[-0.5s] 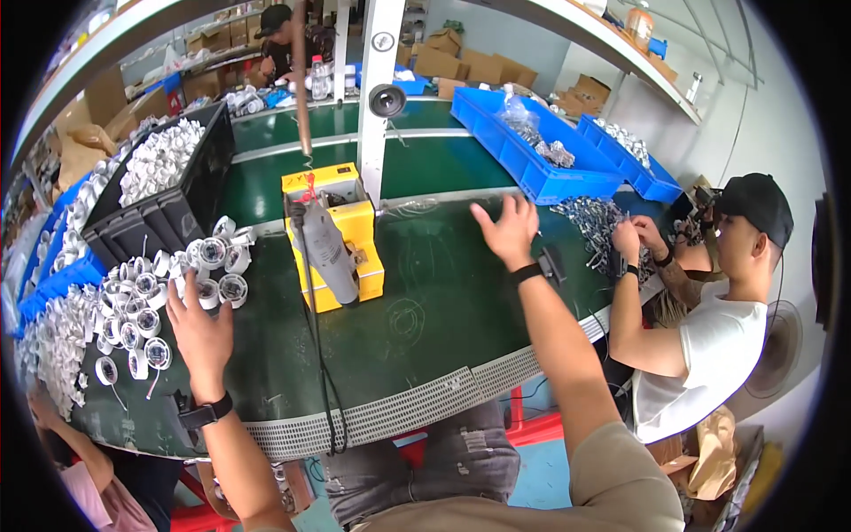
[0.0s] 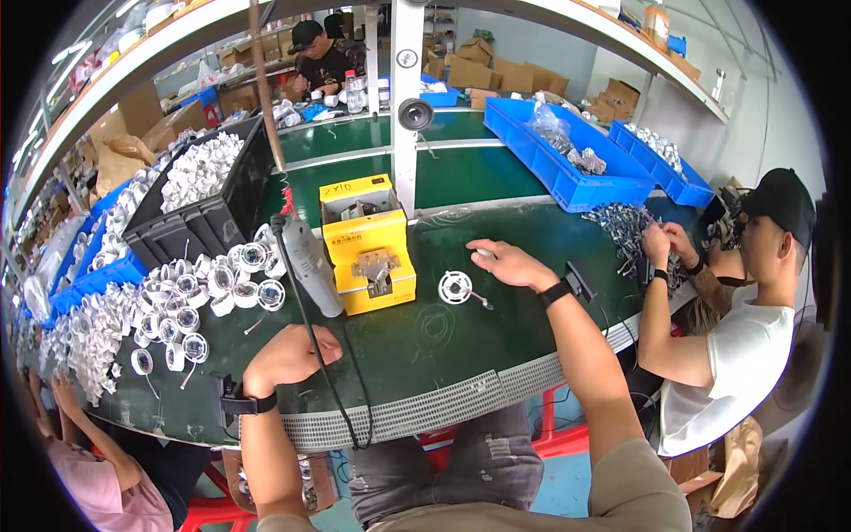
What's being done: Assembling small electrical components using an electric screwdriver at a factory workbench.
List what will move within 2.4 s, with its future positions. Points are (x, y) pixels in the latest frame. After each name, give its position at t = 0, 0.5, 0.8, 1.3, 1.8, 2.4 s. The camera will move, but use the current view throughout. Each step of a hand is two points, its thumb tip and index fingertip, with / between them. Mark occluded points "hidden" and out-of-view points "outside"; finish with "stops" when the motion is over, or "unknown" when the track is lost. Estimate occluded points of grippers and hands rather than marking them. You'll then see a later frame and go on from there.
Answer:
white round housing with wires and small circuit board: (455, 287) (455, 287) (434, 310) (388, 346) (381, 333) (386, 326)
white round housing with short wire: (484, 254) (464, 267) stops
left hand: (337, 355)/(336, 349) (379, 360)/(383, 354) (388, 352)/(392, 336) (383, 354)/(400, 326) (384, 351)/(388, 309) (371, 321)/(388, 306)
right hand: (474, 260)/(472, 245) (468, 267)/(480, 233) (429, 332)/(428, 295) (402, 337)/(391, 317) (411, 322)/(415, 323) (403, 327)/(407, 310)

